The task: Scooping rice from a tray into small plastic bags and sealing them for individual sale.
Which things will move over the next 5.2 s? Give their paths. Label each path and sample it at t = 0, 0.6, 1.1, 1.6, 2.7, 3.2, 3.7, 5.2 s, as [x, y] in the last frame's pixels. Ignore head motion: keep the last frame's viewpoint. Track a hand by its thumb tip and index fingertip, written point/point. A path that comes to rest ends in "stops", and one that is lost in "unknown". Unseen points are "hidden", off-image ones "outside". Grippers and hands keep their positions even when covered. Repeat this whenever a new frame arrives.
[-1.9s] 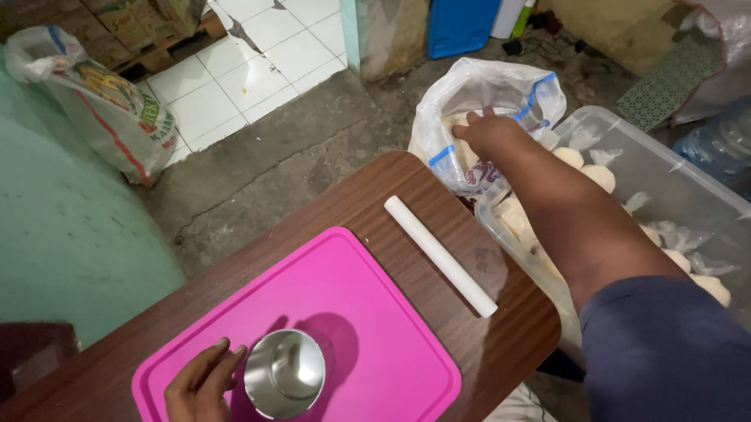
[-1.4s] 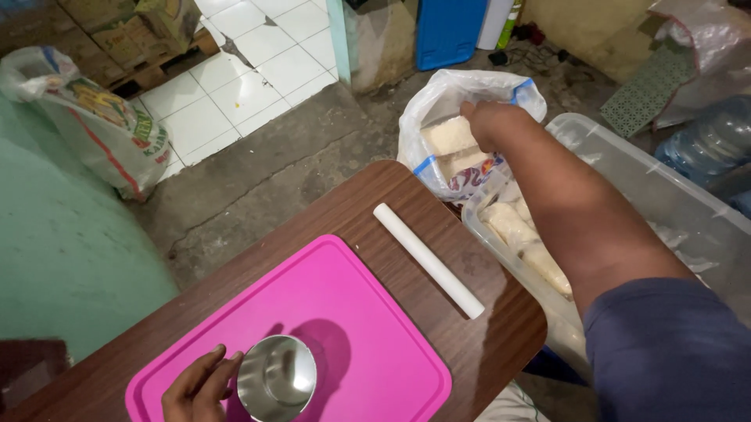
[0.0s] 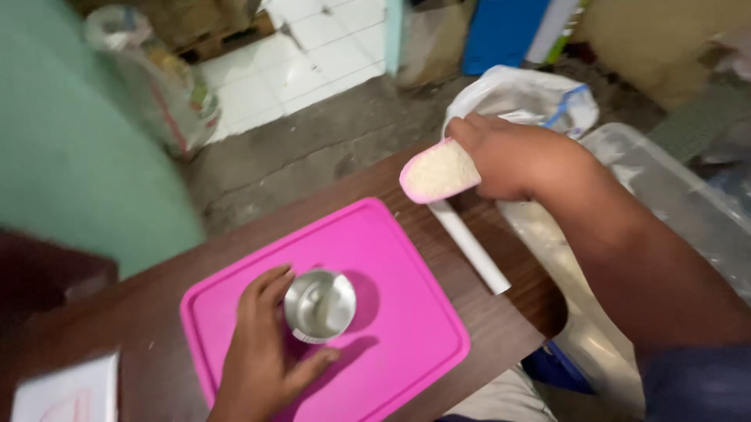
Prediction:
pink plastic scoop: [440, 173] [350, 279] [329, 287] [405, 230] [524, 120] [527, 126] hidden [500, 124]
left hand: [339, 354]/[292, 274] [341, 340]/[300, 274] [337, 341]/[301, 277] [342, 341]/[306, 275] [321, 337]/[282, 286] [327, 323]/[285, 284] [333, 342]/[283, 286] [335, 347]/[282, 278]
right hand: [476, 175]/[457, 152] [409, 276]/[357, 231] [373, 258]/[296, 228] [464, 235]/[397, 178] [506, 165]/[484, 129] [505, 181]/[479, 137] [500, 174]/[477, 147] [536, 144]/[516, 111]

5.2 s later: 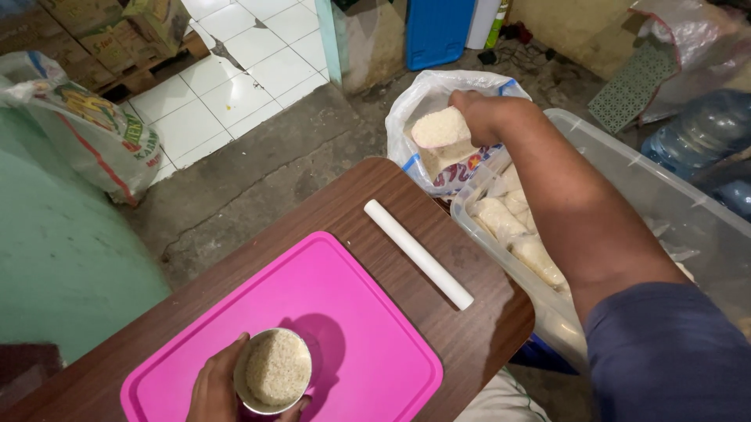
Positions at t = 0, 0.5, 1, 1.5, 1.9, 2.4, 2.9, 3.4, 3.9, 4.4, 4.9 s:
pink plastic scoop: [441, 129] [436, 134] [438, 130] [420, 134] [353, 240] [288, 355] [261, 387] [255, 399] [264, 391] [269, 388] [284, 377]
steel measuring cup: [273, 370] [275, 367] [274, 368] [275, 364] [279, 361] [268, 380] [261, 386] [261, 383] [261, 380] stops
left hand: [309, 399]/[237, 338] [308, 402]/[238, 334] [307, 400]/[235, 334] [306, 402]/[240, 335] [307, 397]/[252, 333] [300, 409]/[241, 340] [291, 416]/[237, 349] [289, 416]/[239, 349] [287, 412]/[240, 353] [289, 414]/[238, 354] [294, 413]/[236, 348]
right hand: [480, 144]/[455, 113] [469, 151]/[451, 118] [474, 152]/[453, 117] [464, 152]/[435, 114] [394, 242]/[375, 202] [365, 320]/[319, 275] [348, 350]/[308, 293] [345, 355]/[293, 296] [347, 343]/[262, 286] [348, 345]/[262, 280] [362, 339]/[298, 286]

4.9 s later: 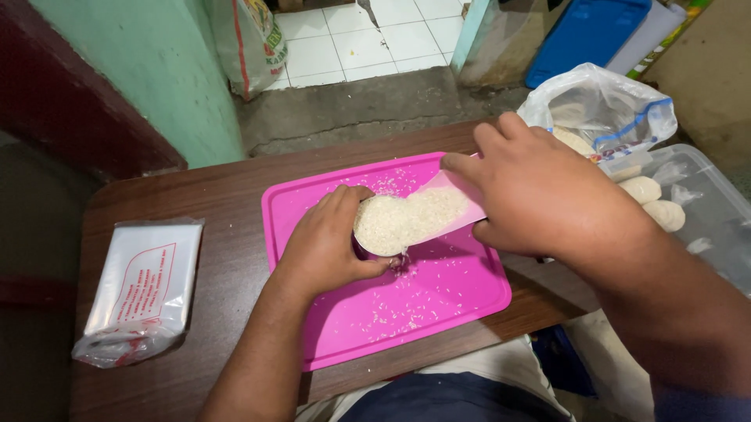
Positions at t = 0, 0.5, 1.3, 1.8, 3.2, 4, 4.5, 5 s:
pink plastic scoop: [441, 207] [458, 213] [462, 209] [596, 153] [589, 140] stops
white plastic pipe: [535, 205] [535, 205] [535, 205] [535, 205] [434, 240] [424, 241] [407, 251] [407, 250]
left hand: [393, 266]/[373, 197] [392, 264]/[374, 200] [394, 265]/[376, 199] [390, 270]/[374, 200] [391, 279]/[375, 208] [393, 279]/[374, 219] stops
right hand: [484, 225]/[451, 165] [500, 242]/[491, 189] [498, 243]/[493, 190] [612, 207]/[629, 156] [431, 255]/[423, 233] [429, 261]/[406, 233] [407, 273]/[389, 241] [408, 270]/[389, 239]

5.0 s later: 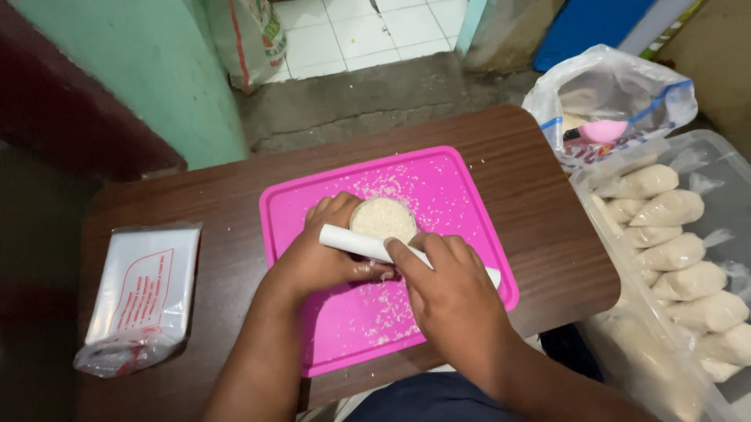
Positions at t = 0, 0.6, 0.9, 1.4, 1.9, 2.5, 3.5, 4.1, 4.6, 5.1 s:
steel measuring cup: [383, 229] [388, 230] [392, 232] [392, 236] [394, 235] [394, 237] [393, 234] [392, 241] stops
white plastic pipe: [408, 256] [418, 252] [418, 247] [394, 221] [413, 181] [419, 200] [529, 196] [510, 215] [525, 232] [525, 232]
left hand: [393, 279]/[376, 217] [394, 292]/[379, 212] [391, 282]/[386, 214] [392, 280]/[392, 217] [389, 282]/[384, 208] [389, 283]/[384, 211] [390, 279]/[390, 204] [316, 242]/[316, 232] [136, 386]/[136, 364] [151, 386]/[145, 321]
right hand: [410, 274]/[390, 242] [431, 273]/[399, 244] [431, 263]/[398, 241] [409, 230]/[382, 219] [426, 200]/[403, 177] [418, 216]/[394, 188] [536, 211]/[536, 180] [499, 228]/[516, 203] [456, 275]/[464, 267] [456, 296]/[463, 301]

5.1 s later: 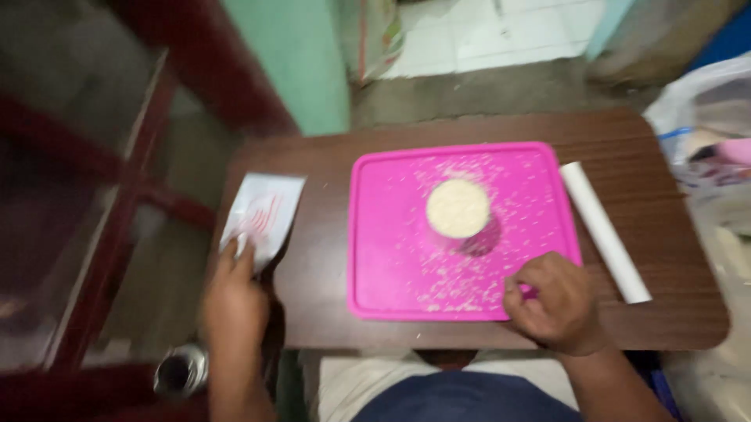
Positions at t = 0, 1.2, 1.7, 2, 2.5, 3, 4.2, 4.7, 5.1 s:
pack of plastic bags with red print: [261, 219] [269, 209] [273, 208] [279, 204] stops
small clear plastic bag: hidden hidden [169, 208] [209, 218] [308, 242] [342, 284] [484, 322] [484, 334] [495, 345]
left hand: [247, 290]/[252, 241] [235, 245]/[233, 232] [125, 215]/[122, 219] unknown
right hand: [513, 277]/[518, 284] [513, 276]/[519, 282] [515, 277]/[522, 282] [491, 296]/[489, 281] [451, 286]/[457, 282] [500, 284]/[486, 279] [523, 261]/[515, 279] [518, 308]/[530, 322] [549, 319]/[545, 332]

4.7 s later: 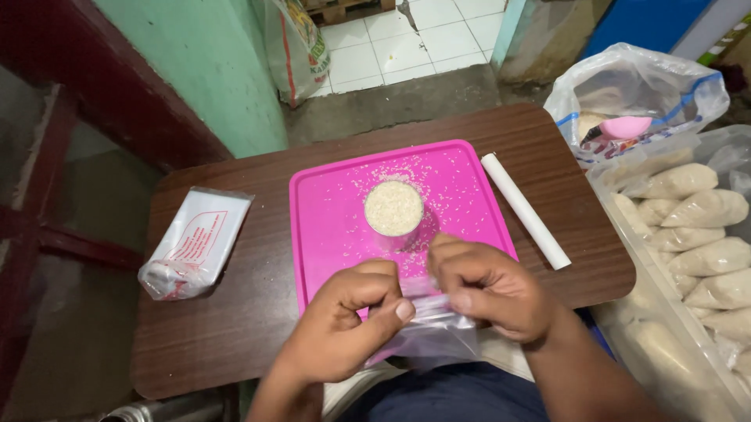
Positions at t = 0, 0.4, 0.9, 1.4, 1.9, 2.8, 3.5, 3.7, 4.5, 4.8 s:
steel measuring cup: [394, 212] [394, 212] [394, 212] [394, 212] [394, 212] [386, 177] [381, 157] [383, 152] [377, 131] [376, 120]
small clear plastic bag: [425, 326] [435, 333] [437, 304] [404, 279] [403, 271] [396, 250] [395, 233] [397, 230] [388, 219] [392, 215]
left hand: [411, 303]/[375, 327] [385, 315]/[380, 330] [377, 264]/[384, 261] [365, 230]/[368, 222] [360, 216]/[360, 214] [347, 194]/[345, 201] [343, 182]/[344, 188] [344, 183]/[344, 188] [339, 180]/[339, 183] [340, 176]/[339, 179]
right hand: [448, 294]/[465, 306] [475, 299]/[478, 313] [454, 240]/[445, 247] [434, 222]/[430, 220] [428, 207]/[430, 206] [427, 179]/[427, 179] [431, 166]/[432, 170] [436, 165]/[435, 168] [429, 160]/[433, 163] [436, 153]/[438, 155]

